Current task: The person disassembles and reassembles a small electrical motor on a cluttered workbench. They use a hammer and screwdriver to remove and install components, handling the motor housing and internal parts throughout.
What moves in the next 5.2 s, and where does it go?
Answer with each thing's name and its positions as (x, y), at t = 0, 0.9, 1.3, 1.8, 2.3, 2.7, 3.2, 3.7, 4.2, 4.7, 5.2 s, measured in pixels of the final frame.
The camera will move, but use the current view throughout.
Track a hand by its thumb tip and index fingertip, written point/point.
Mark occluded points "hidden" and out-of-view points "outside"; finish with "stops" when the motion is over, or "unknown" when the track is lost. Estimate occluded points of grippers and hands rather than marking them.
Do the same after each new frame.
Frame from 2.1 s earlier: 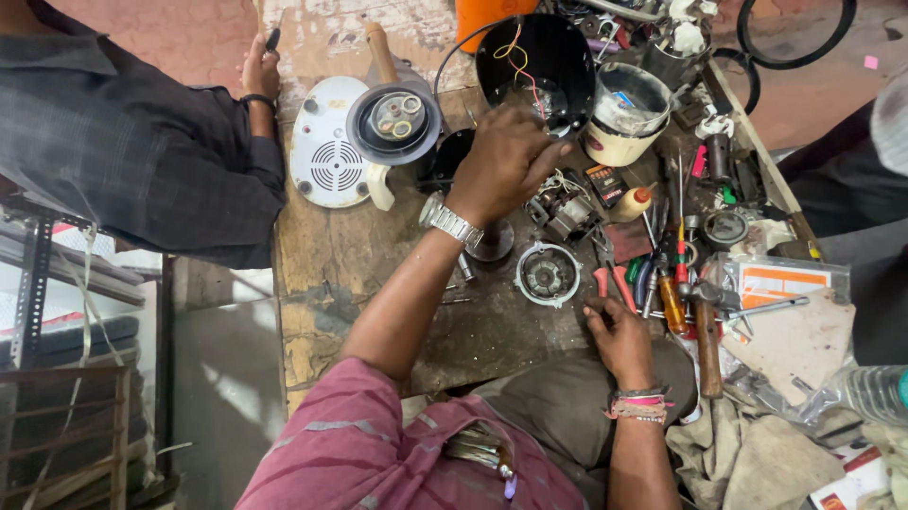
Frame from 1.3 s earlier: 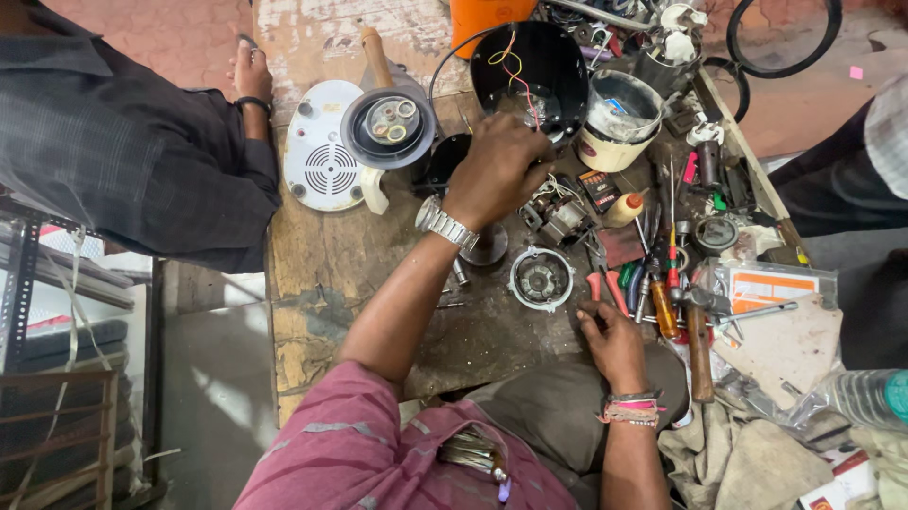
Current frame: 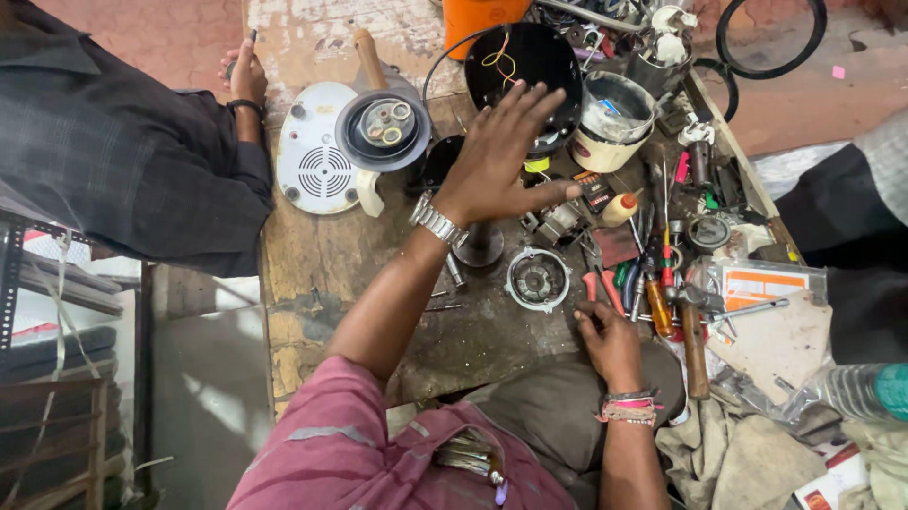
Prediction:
left hand: (574, 196)/(556, 93) (550, 191)/(531, 151) (545, 195)/(530, 138) (527, 189)/(512, 128) (485, 177)/(494, 171) (522, 178)/(521, 186) (539, 196)/(529, 188) (527, 204)/(518, 200) (515, 209)/(529, 206) (523, 209)/(520, 207) (529, 204)/(526, 206)
right hand: (580, 313)/(583, 303) (578, 312)/(582, 303) (578, 311)/(582, 301) (577, 310)/(581, 300) (585, 307)/(589, 296) (571, 240)/(613, 206) (548, 230)/(601, 191) (543, 242)/(600, 188) (546, 242)/(593, 190) (547, 242)/(601, 190) (547, 242)/(605, 191)

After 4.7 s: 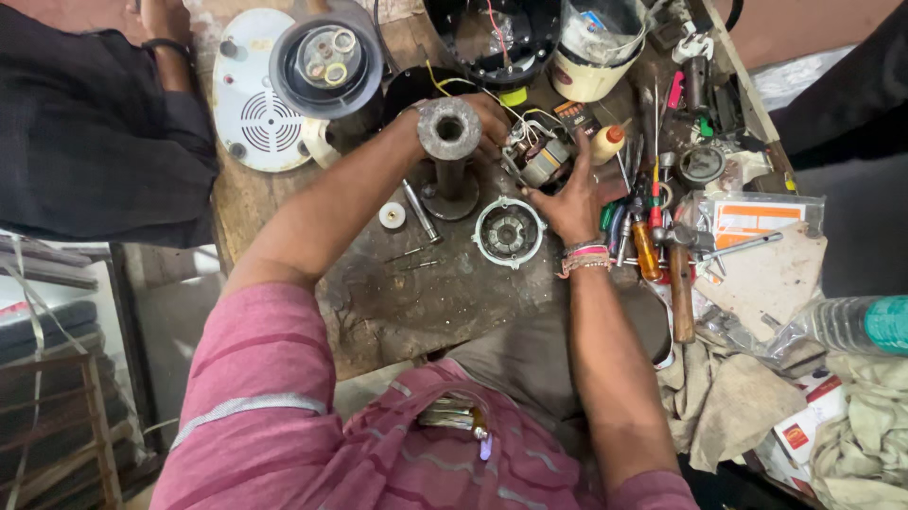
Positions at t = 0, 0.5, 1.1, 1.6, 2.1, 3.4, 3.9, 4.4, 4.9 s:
left hand: (495, 155)/(491, 152) (501, 148)/(499, 151) (499, 145)/(512, 137) (431, 96)/(452, 89) (486, 162)/(462, 120) (506, 223)/(494, 152) (512, 270)/(511, 173) (530, 196)/(511, 124) (515, 166)/(542, 114)
right hand: (523, 192)/(581, 126) (523, 191)/(585, 128) (558, 179)/(611, 132) (598, 188)/(636, 156) (603, 200)/(641, 170) (579, 212)/(651, 178) (547, 237)/(620, 178) (547, 233)/(624, 185) (546, 202)/(603, 153)

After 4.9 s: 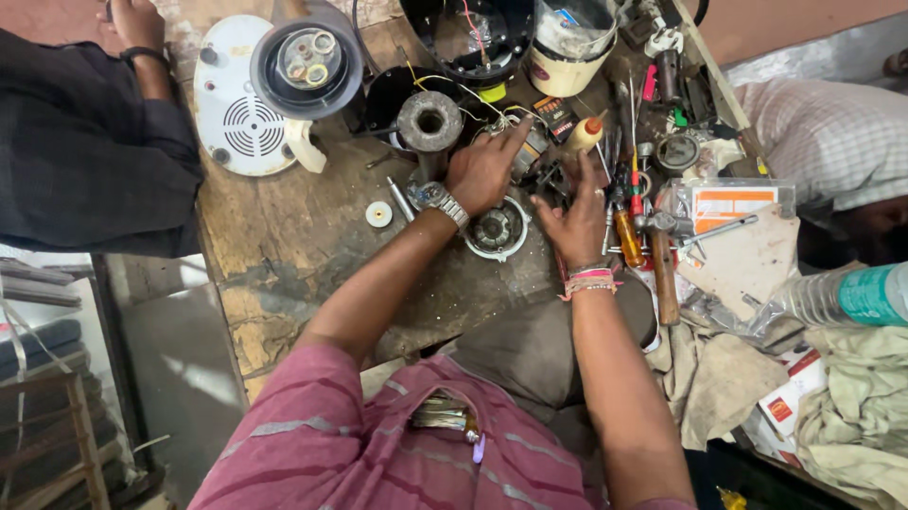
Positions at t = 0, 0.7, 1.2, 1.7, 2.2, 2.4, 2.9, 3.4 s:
left hand: (502, 165)/(525, 112) (506, 159)/(518, 105) (531, 171)/(532, 95) (529, 202)/(532, 148) (477, 235)/(475, 225) (487, 232)/(487, 221) (478, 225)/(483, 211) (479, 223)/(475, 181)
right hand: (533, 199)/(587, 147) (534, 196)/(576, 146) (537, 198)/(575, 150) (548, 197)/(587, 158) (566, 204)/(574, 195) (558, 204)/(567, 200) (557, 206)/(567, 196) (565, 208)/(580, 185)

